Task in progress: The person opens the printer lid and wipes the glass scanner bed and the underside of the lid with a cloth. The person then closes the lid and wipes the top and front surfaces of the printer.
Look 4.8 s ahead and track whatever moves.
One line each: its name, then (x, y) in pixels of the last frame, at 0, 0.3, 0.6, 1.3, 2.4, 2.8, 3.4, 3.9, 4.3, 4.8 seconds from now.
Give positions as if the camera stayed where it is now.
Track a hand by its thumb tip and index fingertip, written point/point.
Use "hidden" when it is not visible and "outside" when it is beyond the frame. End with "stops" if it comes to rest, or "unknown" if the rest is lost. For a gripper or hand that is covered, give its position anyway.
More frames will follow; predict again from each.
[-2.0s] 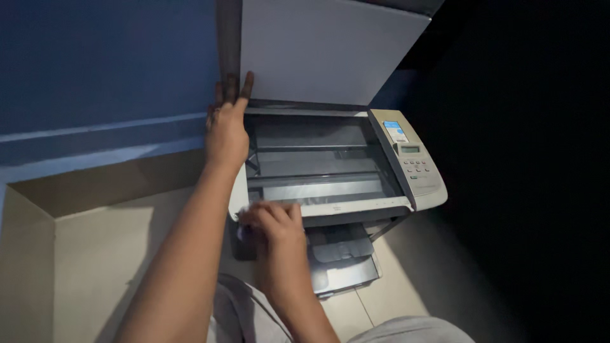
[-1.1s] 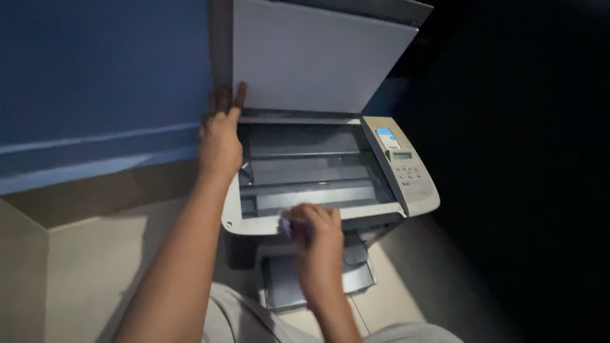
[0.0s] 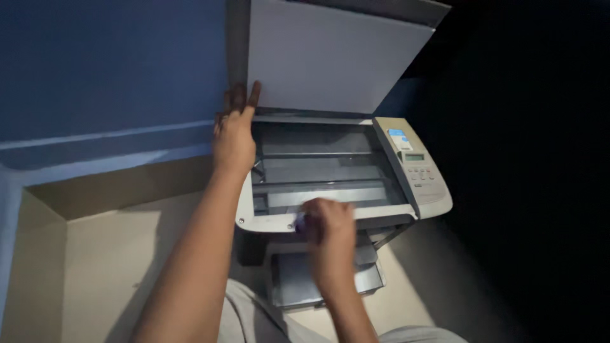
purple and white cloth: (303, 224) (324, 220) (342, 217) (401, 218) (390, 213) (361, 225) (280, 227) (297, 223) (352, 204) (255, 218)
left hand: (238, 132)/(257, 81) (237, 131)/(258, 81) (237, 133)/(256, 82) (235, 130)/(259, 79) (235, 133)/(259, 81) (234, 125)/(259, 78) (252, 121)/(255, 78) (248, 117)/(254, 77) (246, 112)/(250, 70) (246, 117)/(248, 75)
right hand: (322, 225)/(311, 206) (334, 227)/(325, 213) (348, 227)/(338, 209) (408, 224)/(402, 208) (396, 224)/(394, 205) (375, 233)/(365, 217) (291, 230)/(277, 215) (312, 230)/(298, 211) (363, 209)/(353, 190) (271, 218)/(256, 206)

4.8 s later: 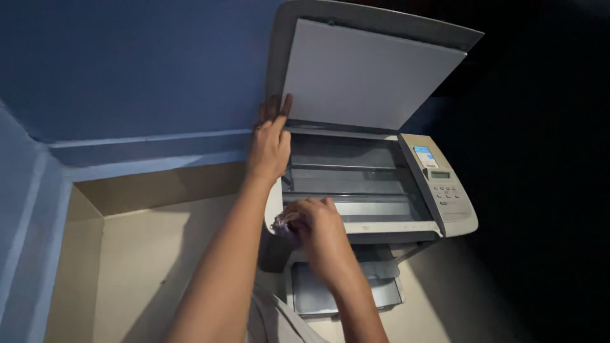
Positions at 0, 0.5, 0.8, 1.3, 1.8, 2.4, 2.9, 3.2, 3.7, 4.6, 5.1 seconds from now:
purple and white cloth: (285, 226) (372, 228) (352, 231) (288, 217) (283, 195) (280, 216) (270, 221) (272, 216) (272, 214) stops
left hand: (281, 130)/(288, 92) (280, 130)/(289, 90) (282, 130)/(291, 92) (274, 126)/(281, 112) (273, 122)/(279, 115) (280, 122)/(282, 111) (278, 125)/(286, 111) (280, 125)/(285, 115) stops
right hand: (299, 227)/(287, 214) (386, 230)/(371, 217) (365, 231)/(350, 213) (299, 229)/(287, 211) (295, 195)/(283, 182) (296, 222)/(281, 204) (284, 226)/(268, 216) (285, 218)/(268, 203) (283, 215)/(269, 198) (286, 214)/(273, 197) (293, 216)/(275, 196)

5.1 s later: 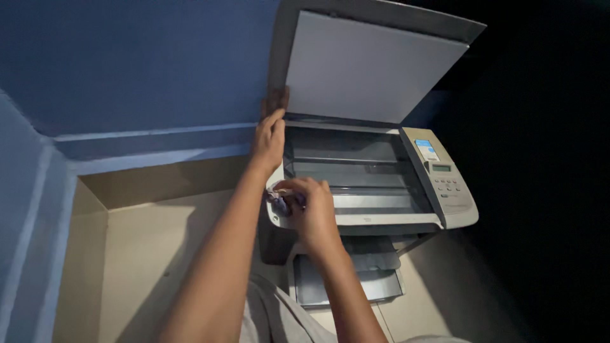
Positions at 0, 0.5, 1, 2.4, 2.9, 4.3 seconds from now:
purple and white cloth: (279, 202) (278, 198) (287, 181) (285, 182) (280, 180) (287, 156)
left hand: (279, 116)/(283, 109) (279, 117)/(281, 109) (280, 118)/(284, 109) (271, 113)/(287, 99) (265, 117)/(281, 106) (273, 113)/(282, 104)
right hand: (296, 205)/(278, 185) (290, 197)/(278, 183) (302, 183)/(285, 167) (296, 186)/(285, 172) (278, 184)/(275, 170) (297, 157)/(286, 146)

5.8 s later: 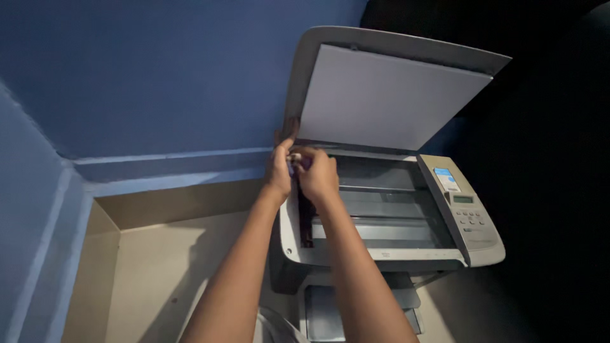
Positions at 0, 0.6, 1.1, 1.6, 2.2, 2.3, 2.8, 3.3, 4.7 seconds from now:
purple and white cloth: (296, 162) (297, 166) (300, 150) (301, 167) (292, 154) (292, 153) (298, 150) (302, 197) (301, 157)
left hand: (281, 141)/(300, 131) (286, 138)/(294, 134) (285, 138)/(296, 133) (287, 145)/(294, 135) (280, 140)/(292, 134) (279, 143)/(293, 129) (286, 139)/(298, 117) stops
right hand: (294, 163)/(295, 151) (301, 174)/(290, 161) (307, 150)/(302, 145) (311, 167)/(304, 160) (296, 148)/(291, 145) (296, 137)/(290, 143) (299, 144)/(296, 143) (315, 201)/(305, 190) (310, 158)/(303, 143)

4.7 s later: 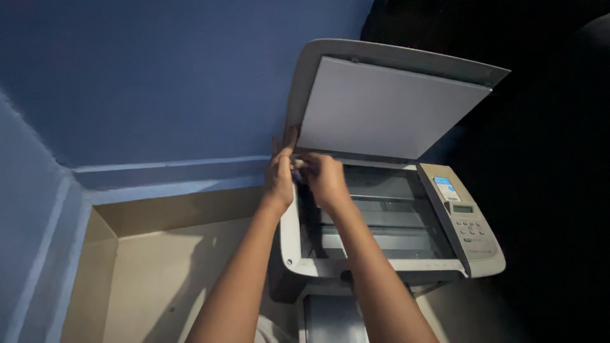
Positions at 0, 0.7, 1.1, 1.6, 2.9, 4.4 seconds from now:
purple and white cloth: (299, 169) (303, 171) (300, 190) (295, 196) (295, 215) (293, 208)
printer scanner lid: (386, 103) (389, 104) (385, 105) (376, 106) (377, 110) (371, 124)
left hand: (286, 153)/(295, 134) (285, 150)/(294, 140) (283, 154)/(291, 136) (278, 154)/(285, 148) (280, 152)/(286, 149) (279, 155)/(288, 142)
right hand: (308, 170)/(302, 155) (317, 176)/(304, 165) (313, 192)/(305, 179) (299, 196)/(296, 184) (301, 215)/(297, 207) (306, 211)/(292, 198)

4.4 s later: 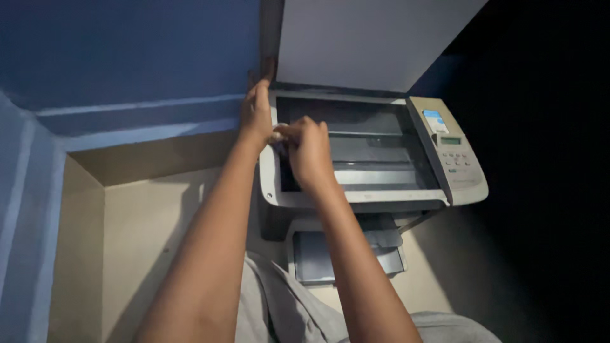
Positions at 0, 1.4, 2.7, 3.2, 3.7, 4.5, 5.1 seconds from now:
purple and white cloth: (280, 138) (340, 192) (406, 195) (436, 95) outside outside outside
printer scanner lid: (367, 40) (368, 25) (373, 49) (373, 32) (370, 12) (387, 2) (385, 2)
left hand: (262, 80)/(272, 66) (268, 85)/(272, 81) (280, 57)/(279, 52) (275, 8)/(285, 30) outside/(303, 6) outside (305, 11)/outside
right hand: (294, 141)/(279, 128) (341, 205)/(343, 185) (406, 208)/(405, 187) (441, 107)/(448, 83) outside outside outside

